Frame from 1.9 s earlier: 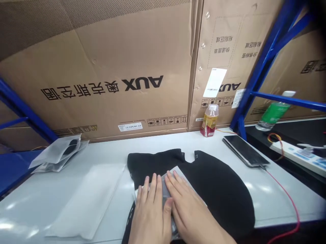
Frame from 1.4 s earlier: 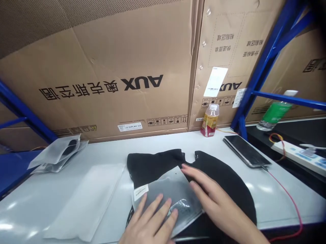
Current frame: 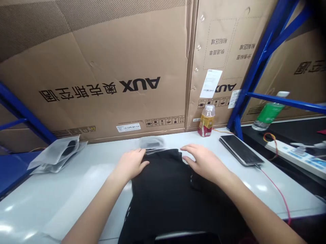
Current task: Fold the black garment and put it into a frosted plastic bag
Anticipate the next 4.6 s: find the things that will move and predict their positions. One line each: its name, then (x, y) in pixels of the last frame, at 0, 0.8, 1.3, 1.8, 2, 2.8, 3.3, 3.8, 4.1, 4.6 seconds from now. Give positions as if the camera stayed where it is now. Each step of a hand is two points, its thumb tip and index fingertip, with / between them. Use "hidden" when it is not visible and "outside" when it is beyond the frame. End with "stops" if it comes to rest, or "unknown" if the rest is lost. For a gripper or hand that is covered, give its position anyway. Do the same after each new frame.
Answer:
black fabric balaclava: (176, 193) (180, 200) (179, 193) (163, 179) (165, 183) (168, 182) (172, 179) (173, 178) (173, 178) (176, 183)
frosted plastic bag: (87, 200) (87, 200) (87, 200) (87, 200) (87, 200) (87, 200) (87, 200) (91, 195) (142, 192) (146, 197)
right hand: (185, 156)/(181, 151) (231, 231)/(219, 217) (216, 182)/(217, 170) (183, 178)/(182, 158) (180, 196)/(171, 180) (172, 176)/(178, 179) (179, 183)/(173, 168) (191, 187)/(184, 172) (162, 205)/(151, 205) (181, 170)/(193, 181)

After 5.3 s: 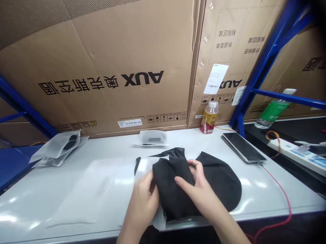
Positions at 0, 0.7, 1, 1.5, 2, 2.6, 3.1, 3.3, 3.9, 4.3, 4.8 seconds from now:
black fabric balaclava: (173, 186) (166, 196) (164, 193) (167, 193) (173, 190) (163, 193) (163, 192) (161, 192) (157, 188) (161, 188) (161, 190)
frosted plastic bag: (148, 180) (148, 183) (150, 180) (151, 181) (151, 180) (151, 171) (153, 170) (153, 171) (153, 174) (156, 179) (158, 183)
left hand: (162, 178)/(166, 168) (156, 179)/(160, 167) (164, 179)/(166, 169) (164, 191)/(164, 168) (162, 196)/(164, 173) (144, 210)/(160, 183) (141, 202)/(162, 178) (151, 204)/(161, 179) (147, 195)/(157, 183) (160, 189)/(158, 187) (150, 200)/(155, 186)
right hand: (181, 174)/(184, 161) (172, 197)/(153, 194) (165, 188)/(156, 184) (169, 202)/(157, 185) (194, 205)/(176, 181) (188, 198)/(164, 177) (184, 193)/(172, 188) (175, 201)/(169, 182) (171, 190)/(170, 181) (177, 180)/(175, 181) (188, 190)/(180, 185)

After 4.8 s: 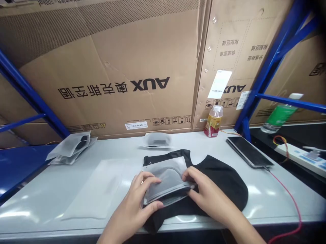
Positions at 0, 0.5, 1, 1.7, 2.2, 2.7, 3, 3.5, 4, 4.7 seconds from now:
frosted plastic bag: (166, 180) (167, 177) (169, 176) (170, 173) (175, 172) (178, 175) (179, 177) (178, 178) (178, 179) (177, 183)
left hand: (157, 198)/(161, 184) (146, 189)/(161, 179) (164, 196)/(178, 181) (177, 190)/(187, 186) (174, 178)/(180, 179) (172, 175)/(178, 178) (175, 177)/(181, 175) (177, 179)/(183, 180) (177, 180)/(183, 182) (186, 190)/(184, 197)
right hand: (194, 189)/(186, 185) (194, 187)/(186, 182) (194, 196)/(186, 185) (202, 190)/(199, 195) (205, 181)/(202, 186) (203, 184)/(202, 188) (188, 181)/(182, 180) (190, 182)/(182, 180) (192, 183)/(183, 181) (200, 194)/(195, 199)

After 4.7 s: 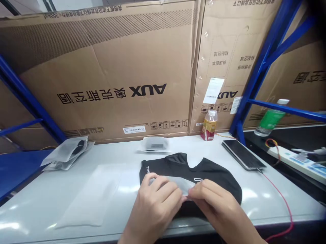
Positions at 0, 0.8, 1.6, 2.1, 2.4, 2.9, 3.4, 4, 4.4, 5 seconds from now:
frosted plastic bag: (174, 187) (176, 200) (177, 195) (171, 163) (158, 137) (156, 141) stops
black balaclava with white logos: (193, 178) (193, 178) (193, 178) (193, 178) (193, 178) (192, 170) (188, 180) (184, 186) (181, 178) (195, 179)
left hand: (182, 193)/(181, 200) (158, 208)/(163, 192) (175, 198)/(174, 175) (158, 168)/(169, 156) (161, 138)/(163, 135) (177, 220)/(184, 190) (153, 165)/(157, 161) unknown
right hand: (196, 197)/(191, 202) (199, 213)/(199, 208) (182, 200)/(181, 177) (212, 189)/(206, 173) (212, 190)/(206, 174) (217, 166)/(213, 164) (194, 160)/(190, 156) (234, 225)/(219, 203) (214, 183)/(213, 183) (220, 173)/(224, 163)

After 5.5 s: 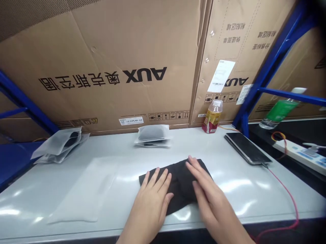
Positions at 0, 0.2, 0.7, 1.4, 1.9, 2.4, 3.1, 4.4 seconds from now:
black balaclava with white logos: (179, 183) (184, 187) (179, 189) (182, 189) (185, 189) (185, 189) (197, 216) (169, 202)
frosted plastic bag: (86, 191) (86, 191) (86, 191) (86, 191) (97, 184) (147, 196) (151, 201) (151, 200)
left hand: (168, 194)/(174, 177) (169, 195)/(177, 178) (156, 183)/(163, 174) (180, 192)/(180, 170) (115, 187)/(108, 204) (140, 203)/(141, 219) (149, 191)/(155, 190) (156, 188)/(160, 202)
right hand: (197, 186)/(189, 165) (206, 180)/(210, 176) (179, 198)/(172, 195) (184, 185)/(174, 169) (214, 182)/(206, 173) (159, 206)/(158, 213) (202, 228)/(188, 195) (174, 224)/(152, 202)

